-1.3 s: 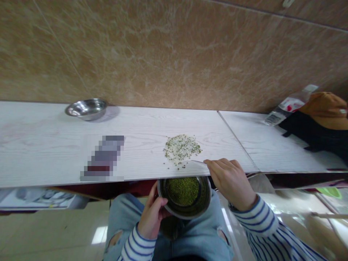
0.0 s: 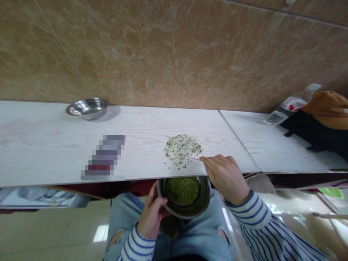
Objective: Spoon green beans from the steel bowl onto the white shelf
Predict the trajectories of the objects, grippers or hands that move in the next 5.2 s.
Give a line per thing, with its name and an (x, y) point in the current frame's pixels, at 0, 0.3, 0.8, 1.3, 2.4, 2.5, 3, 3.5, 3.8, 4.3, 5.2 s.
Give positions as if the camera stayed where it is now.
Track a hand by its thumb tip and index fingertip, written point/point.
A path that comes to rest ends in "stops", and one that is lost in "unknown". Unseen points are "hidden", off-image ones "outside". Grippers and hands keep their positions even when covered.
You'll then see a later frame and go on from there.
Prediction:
steel bowl of green beans: (184, 196) (185, 196) (185, 196) (184, 197) (178, 197) (178, 197) (180, 198) (176, 199) (178, 197) (182, 196) (184, 197)
small metal spoon: (196, 159) (196, 161) (194, 163) (189, 167) (174, 172) (174, 174) (179, 165) (168, 155) (178, 150) (182, 146) (184, 151)
left hand: (166, 198)/(160, 180) (167, 198)/(161, 180) (167, 198)/(161, 180) (166, 198)/(160, 180) (160, 199)/(154, 180) (161, 199)/(155, 180) (162, 200)/(157, 181) (159, 199)/(154, 182) (160, 199)/(155, 182) (164, 197)/(158, 180) (165, 198)/(159, 181)
right hand: (207, 165)/(200, 159) (207, 167)/(200, 161) (204, 170)/(198, 164) (200, 174)/(193, 167) (185, 178)/(178, 173) (185, 181)/(178, 175) (189, 170)/(182, 164) (172, 160)/(170, 156) (183, 153)/(181, 149) (189, 148)/(186, 144) (194, 152)/(188, 150)

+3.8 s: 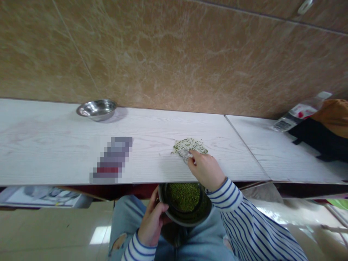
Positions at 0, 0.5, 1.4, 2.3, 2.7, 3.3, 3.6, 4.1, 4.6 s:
small metal spoon: (185, 154) (190, 150) (192, 155) (197, 165) (200, 168) (199, 175) (198, 168) (203, 161) (205, 165)
right hand: (191, 158)/(189, 154) (197, 153)/(194, 148) (202, 158)/(196, 154) (208, 171)/(201, 165) (212, 175)/(204, 169) (212, 182)/(204, 175) (209, 175)/(202, 168) (214, 168)/(207, 161) (215, 173)/(209, 165)

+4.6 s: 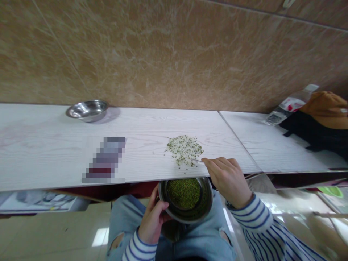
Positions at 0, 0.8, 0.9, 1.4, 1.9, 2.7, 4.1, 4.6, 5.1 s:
small metal spoon: (198, 160) (204, 171) (204, 171) (206, 165) (205, 166) (202, 170) (194, 164) (200, 159) (200, 162)
right hand: (207, 167)/(202, 161) (216, 179)/(210, 171) (215, 180)/(209, 172) (216, 173)/(210, 166) (217, 174)/(209, 166) (213, 178)/(207, 170) (204, 170)/(198, 164) (210, 166)/(204, 160) (210, 169)/(204, 163)

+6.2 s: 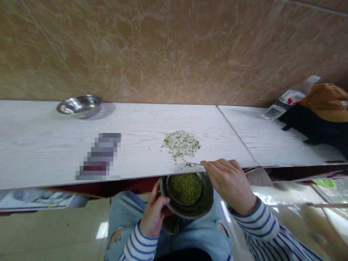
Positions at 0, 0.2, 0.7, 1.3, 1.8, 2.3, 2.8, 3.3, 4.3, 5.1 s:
small metal spoon: (196, 164) (193, 165) (185, 164) (182, 171) (176, 161) (178, 148) (180, 141) (179, 143) (174, 131) (176, 143)
right hand: (207, 170)/(201, 164) (205, 172)/(198, 165) (197, 170)/(190, 164) (194, 176)/(186, 170) (187, 168)/(181, 161) (186, 151)/(182, 148) (188, 144)/(184, 140) (190, 146)/(184, 143) (182, 130)/(179, 130) (184, 144)/(178, 144)

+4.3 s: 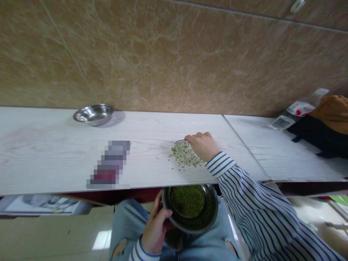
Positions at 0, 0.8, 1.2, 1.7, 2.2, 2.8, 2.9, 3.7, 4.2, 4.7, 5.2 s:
small metal spoon: (182, 141) (184, 154) (173, 135) (163, 151) (174, 166) (186, 172) (188, 171) (189, 176) (192, 163) (199, 170) (202, 173)
left hand: (170, 209)/(164, 190) (170, 211)/(164, 190) (168, 212)/(162, 192) (164, 213)/(159, 192) (166, 214)/(160, 192) (168, 213)/(162, 192) (169, 213)/(162, 192) (168, 213)/(162, 191) (168, 212)/(163, 191) (170, 212)/(164, 191) (172, 213)/(166, 191)
right hand: (190, 140)/(187, 140) (193, 154)/(186, 154) (181, 135)/(179, 135) (173, 147)/(169, 148) (184, 158)/(179, 162) (194, 165)/(189, 167) (197, 165)/(191, 167) (202, 177)/(193, 175) (204, 164)/(197, 161) (212, 174)/(204, 170) (215, 179)/(207, 173)

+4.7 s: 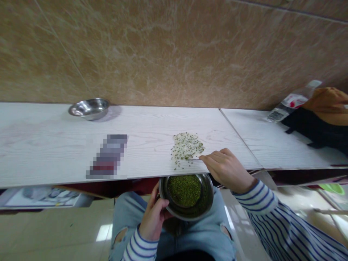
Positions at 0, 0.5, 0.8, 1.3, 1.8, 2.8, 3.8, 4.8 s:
small metal spoon: (195, 159) (197, 162) (194, 164) (190, 167) (189, 163) (187, 164) (181, 167) (181, 163)
right hand: (207, 163)/(200, 160) (210, 168)/(202, 163) (206, 169)/(199, 165) (202, 170)/(195, 165) (202, 165)/(193, 161) (200, 166)/(192, 163) (193, 168)/(185, 165) (192, 170)/(186, 162)

